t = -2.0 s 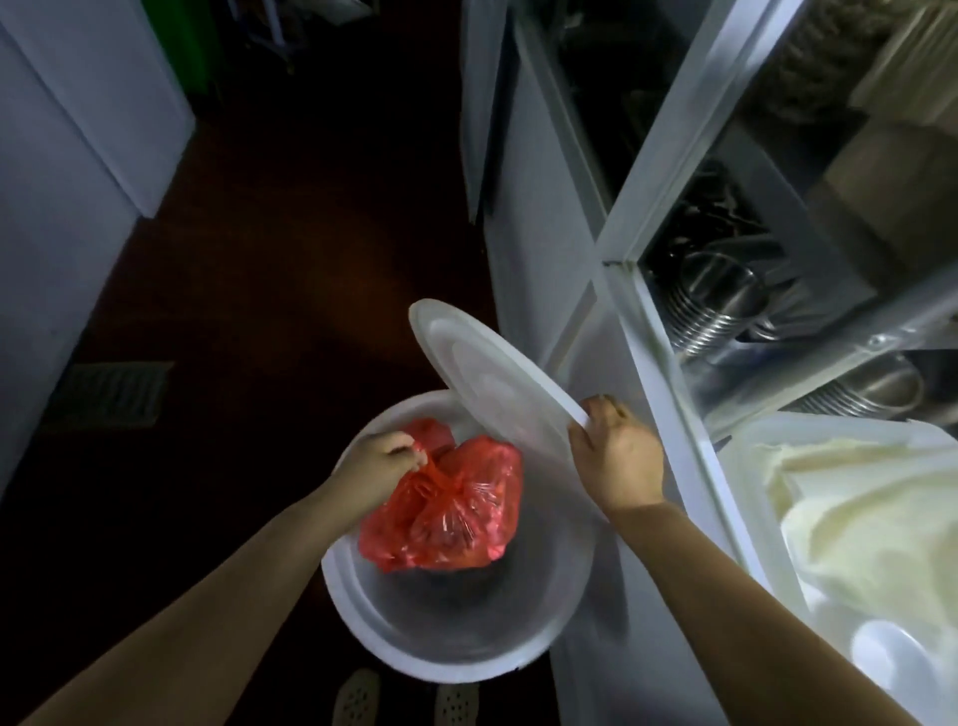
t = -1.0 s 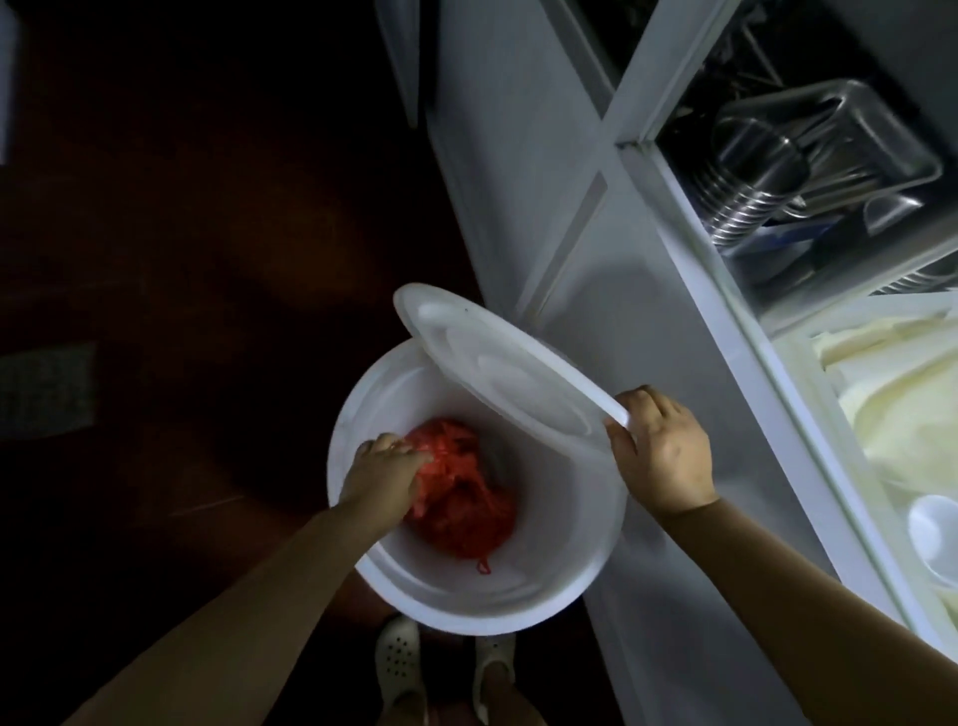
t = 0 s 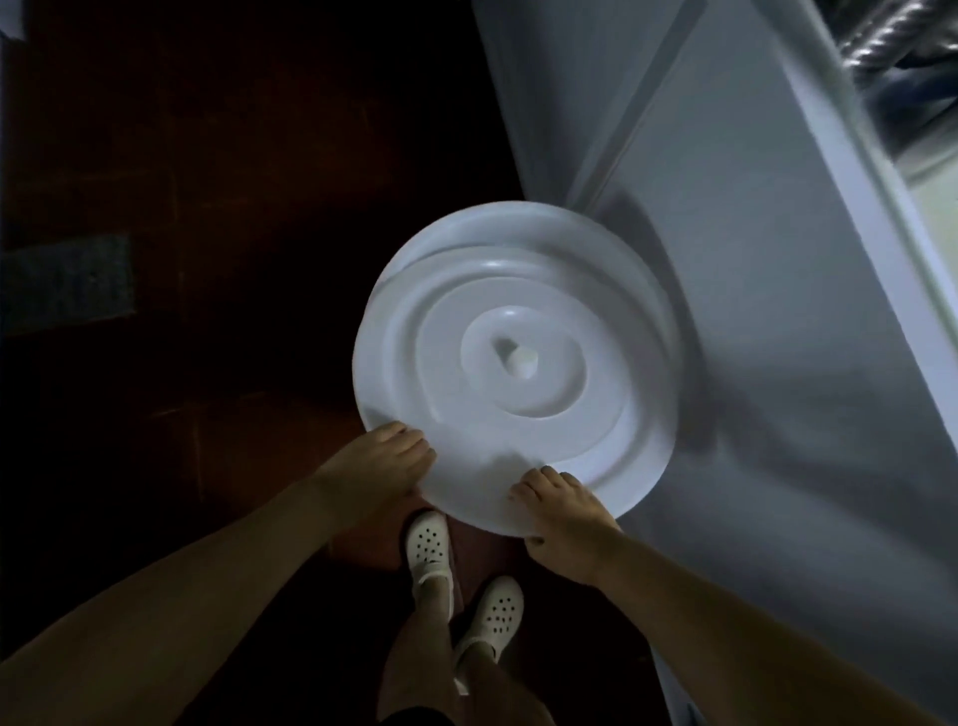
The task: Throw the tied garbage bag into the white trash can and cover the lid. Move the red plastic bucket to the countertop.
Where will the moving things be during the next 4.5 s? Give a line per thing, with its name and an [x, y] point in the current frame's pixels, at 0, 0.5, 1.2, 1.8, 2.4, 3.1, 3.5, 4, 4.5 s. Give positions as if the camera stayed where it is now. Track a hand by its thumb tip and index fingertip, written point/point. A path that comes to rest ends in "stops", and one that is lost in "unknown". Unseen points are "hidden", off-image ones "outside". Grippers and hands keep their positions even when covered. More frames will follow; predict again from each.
round white trash can lid: [516, 382] [522, 354] [524, 362] [524, 362] hidden hidden hidden hidden hidden
left hand: [398, 478]/[416, 458] [423, 474]/[430, 441] [395, 508]/[399, 484] [75, 466]/[74, 448] unknown
right hand: [535, 548]/[516, 507] [531, 523]/[518, 483] [571, 532]/[555, 495] [386, 322]/[354, 308] outside unknown

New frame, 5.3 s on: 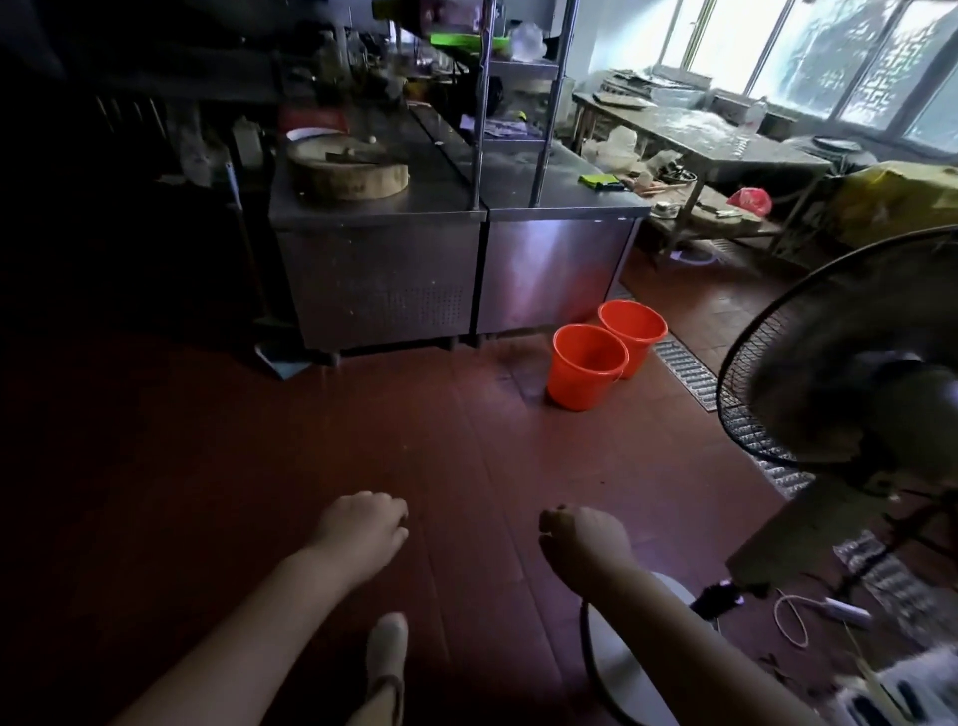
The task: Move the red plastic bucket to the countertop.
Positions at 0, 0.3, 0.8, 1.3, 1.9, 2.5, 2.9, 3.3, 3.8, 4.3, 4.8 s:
left hand: [411, 521]/[409, 510] [438, 360]/[438, 359] [511, 273]/[510, 275] [566, 232]/[566, 236] [652, 226]/[650, 231] [702, 236]/[698, 239] [693, 224]/[687, 228] [681, 220]/[674, 224] [689, 272]/[685, 269] [648, 328]/[636, 333] [656, 316]/[645, 321]
right hand: [541, 529]/[544, 525] [525, 379]/[527, 383] [562, 298]/[564, 305] [615, 251]/[615, 257] [690, 233]/[691, 240] [757, 242]/[757, 242] [741, 222]/[738, 226] [711, 213]/[707, 217] [680, 248]/[677, 255] [643, 301]/[631, 296] [654, 289]/[641, 281]

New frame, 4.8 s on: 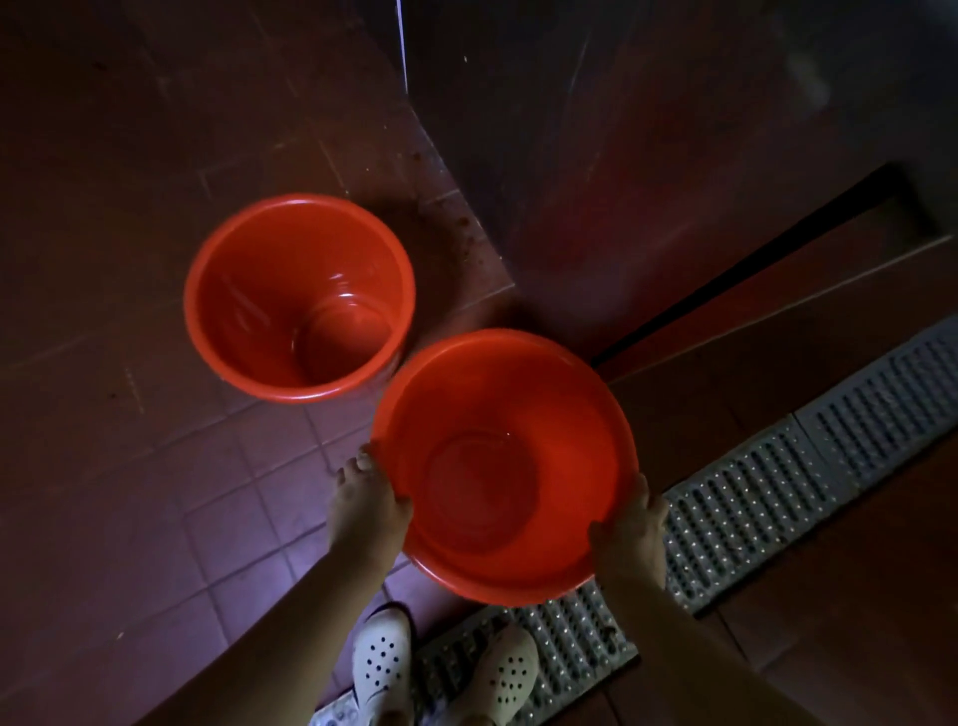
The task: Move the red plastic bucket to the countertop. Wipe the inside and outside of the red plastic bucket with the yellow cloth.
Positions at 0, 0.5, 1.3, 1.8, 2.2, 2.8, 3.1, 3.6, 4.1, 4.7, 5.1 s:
red plastic bucket: [501, 467] [530, 430] hidden hidden hidden outside outside outside outside outside outside
left hand: [398, 503]/[365, 456] [97, 642]/outside unknown
right hand: [607, 524]/[636, 467] outside unknown

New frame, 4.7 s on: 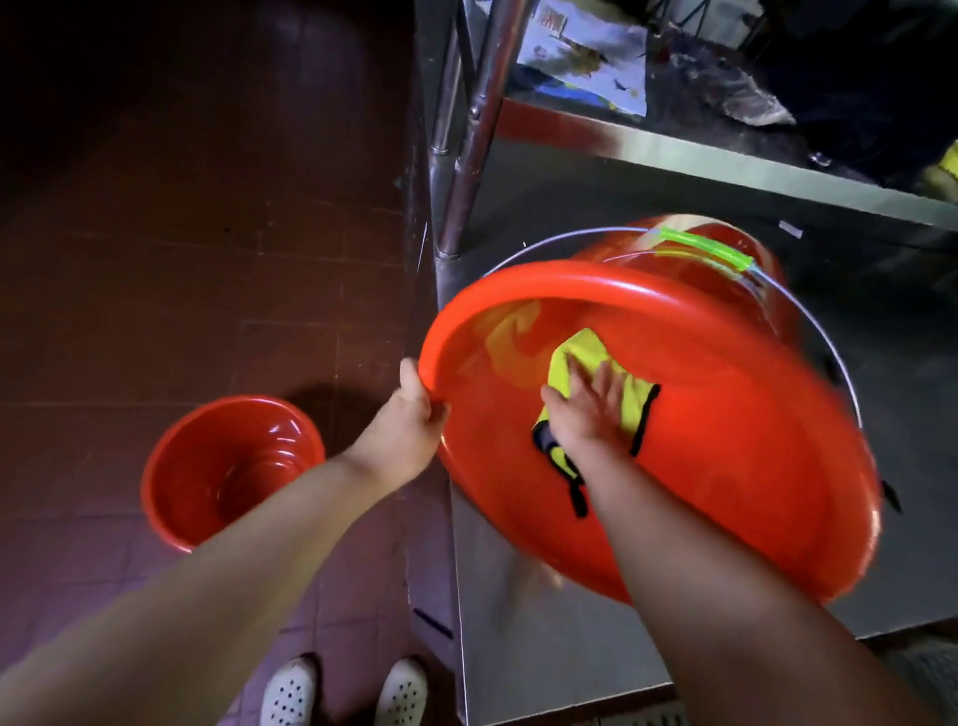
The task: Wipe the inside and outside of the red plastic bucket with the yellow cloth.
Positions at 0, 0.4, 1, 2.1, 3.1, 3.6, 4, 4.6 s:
red plastic bucket: [659, 407] [668, 423] [653, 421] [644, 424] [643, 424] [645, 424] [639, 402] [624, 399]
yellow cloth with dark trim: [593, 401] [580, 412] [555, 421] [573, 409] [546, 417] [539, 429] [517, 441] [537, 400]
left hand: [445, 399]/[430, 388] [450, 443]/[446, 426] [425, 404]/[426, 393] [430, 397]/[428, 380] [412, 405]/[413, 388] [422, 452]/[417, 432] [415, 421]/[407, 413] [426, 444]/[428, 404]
right hand: [545, 386]/[572, 355] [545, 387]/[568, 359] [518, 410]/[535, 368] [541, 396]/[559, 359] [514, 408]/[533, 364] [498, 415]/[522, 378] [483, 430]/[499, 382] [507, 378]/[531, 344]

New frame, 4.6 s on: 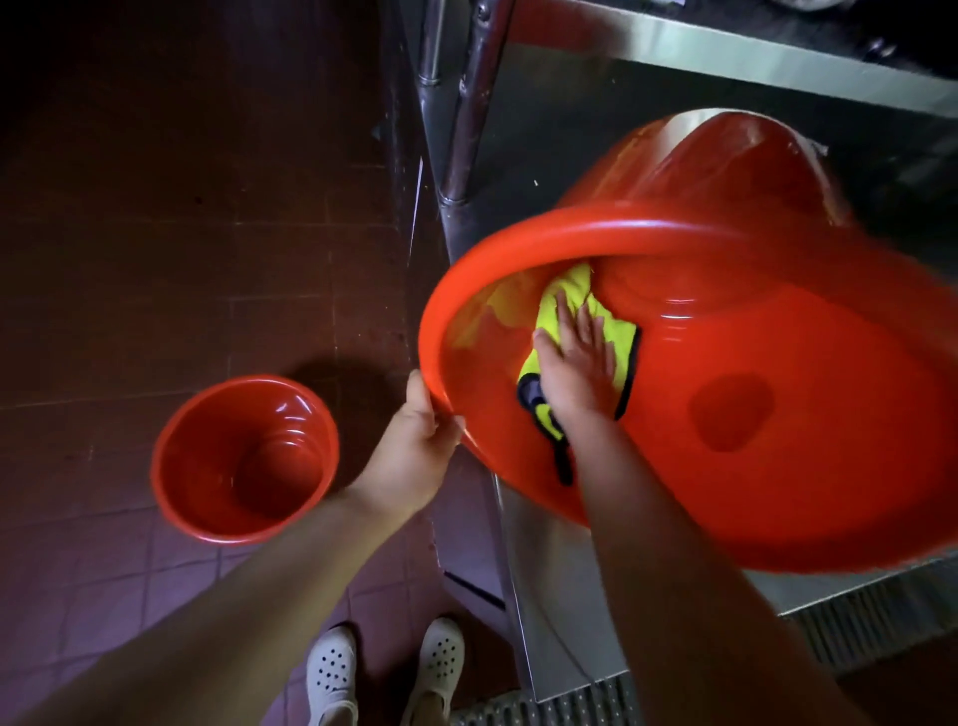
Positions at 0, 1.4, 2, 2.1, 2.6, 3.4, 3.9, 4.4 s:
red plastic bucket: [696, 344] [726, 382] [707, 372] [714, 379] [699, 364] [702, 365] [691, 363] [700, 374]
yellow cloth with dark trim: [578, 355] [554, 413] [608, 362] [573, 388] [576, 379] [513, 429] [619, 353] [503, 425]
left hand: [466, 415]/[465, 370] [471, 413]/[479, 398] [444, 418]/[441, 410] [453, 413]/[447, 400] [430, 361]/[430, 348] [443, 398]/[438, 389] [431, 328]/[422, 297] [425, 371]/[413, 349]
right hand: [539, 333]/[562, 293] [518, 409]/[538, 351] [568, 345]/[588, 305] [529, 375]/[557, 332] [538, 369]/[553, 324] [470, 436]/[497, 367] [575, 340]/[588, 301] [455, 433]/[484, 369]

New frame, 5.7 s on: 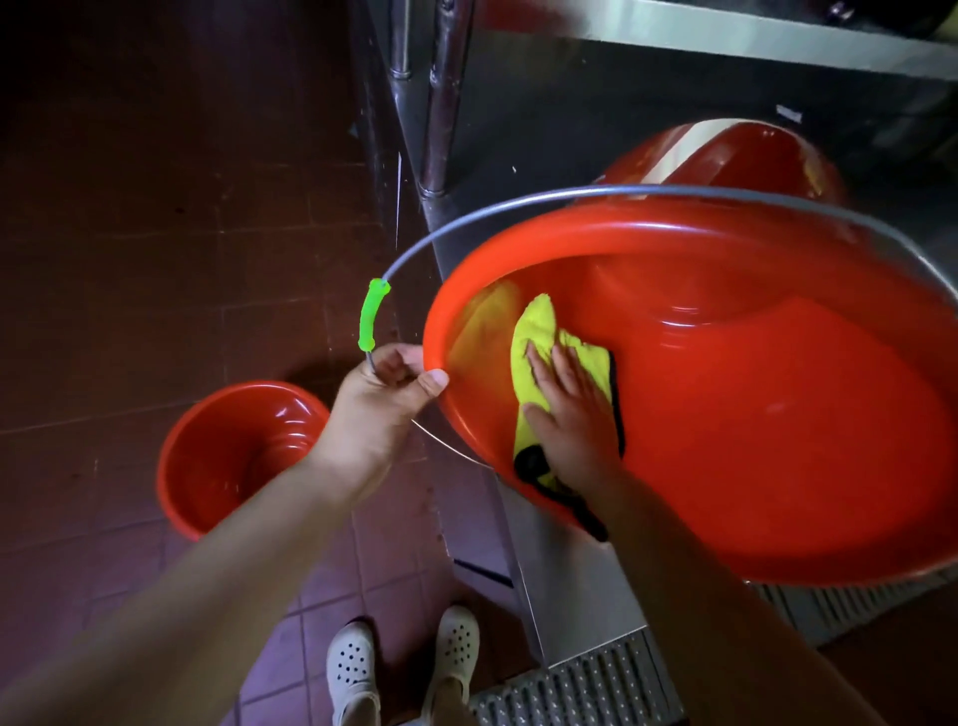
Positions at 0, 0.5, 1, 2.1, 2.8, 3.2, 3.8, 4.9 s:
red plastic bucket: [700, 352] [700, 352] [714, 379] [734, 397] [693, 370] [705, 381] [696, 365] [701, 369]
yellow cloth with dark trim: [566, 397] [625, 347] [556, 422] [551, 440] [588, 360] [556, 413] [596, 362] [561, 406]
left hand: [444, 376]/[435, 365] [475, 385]/[430, 342] [467, 377]/[443, 358] [486, 391]/[476, 378] [453, 427]/[465, 402] [467, 399]/[465, 371] [466, 427]/[474, 388] [467, 423]/[468, 388]
right hand: [526, 401]/[534, 341] [580, 342]/[593, 298] [517, 435]/[516, 373] [512, 452]/[516, 386] [541, 350]/[561, 308] [517, 415]/[528, 362] [551, 352]/[570, 312] [519, 405]/[531, 355]

